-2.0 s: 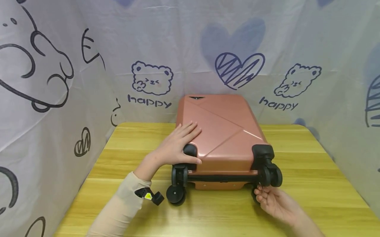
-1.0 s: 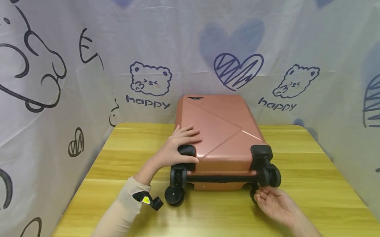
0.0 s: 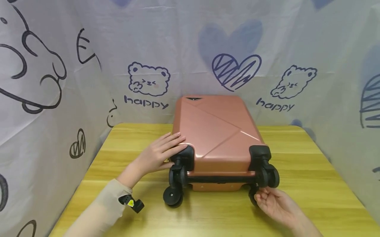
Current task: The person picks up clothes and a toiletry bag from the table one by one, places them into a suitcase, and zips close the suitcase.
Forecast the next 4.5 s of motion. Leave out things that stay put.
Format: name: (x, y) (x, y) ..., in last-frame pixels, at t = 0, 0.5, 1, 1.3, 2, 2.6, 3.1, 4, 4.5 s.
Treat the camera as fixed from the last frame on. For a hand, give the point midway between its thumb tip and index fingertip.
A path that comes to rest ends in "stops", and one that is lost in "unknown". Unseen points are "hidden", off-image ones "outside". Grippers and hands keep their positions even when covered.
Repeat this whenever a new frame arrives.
metal zipper pull: (256, 184) (256, 183) (240, 185) (238, 185) (227, 185) (220, 187) (208, 186) (197, 185) (195, 185)
left hand: (181, 153) (184, 149) (183, 152) (183, 152) (182, 152) (182, 152) (182, 152) (178, 151) (163, 167)
right hand: (261, 183) (252, 183) (236, 184) (233, 184) (224, 184) (216, 185) (204, 186) (200, 185) (215, 173)

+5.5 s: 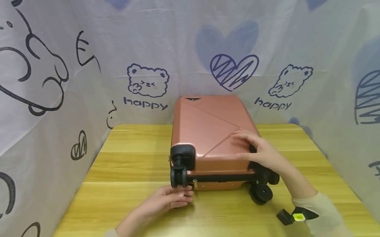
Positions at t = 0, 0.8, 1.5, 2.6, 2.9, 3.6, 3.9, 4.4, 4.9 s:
metal zipper pull: (195, 184) (196, 185) (193, 184) hidden hidden (166, 178) stops
left hand: (186, 190) (196, 189) (190, 186) (169, 181) (167, 180) (166, 175) stops
right hand: (230, 145) (223, 151) (224, 150) (224, 151) (223, 152) (186, 152) (176, 154) stops

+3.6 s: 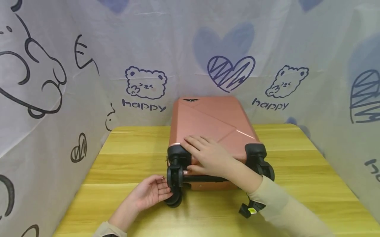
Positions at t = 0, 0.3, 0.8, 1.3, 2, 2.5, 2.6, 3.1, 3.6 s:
metal zipper pull: (164, 178) (164, 179) (165, 180) (166, 180) (165, 166) (165, 160) (165, 160) (165, 158) (166, 160)
left hand: (165, 176) (165, 176) (164, 177) (163, 175) (160, 163) (160, 158) (161, 158) (163, 155) (158, 146)
right hand: (184, 153) (174, 155) (172, 157) (173, 156) (174, 163) (176, 156) (179, 156) (201, 154) (221, 144)

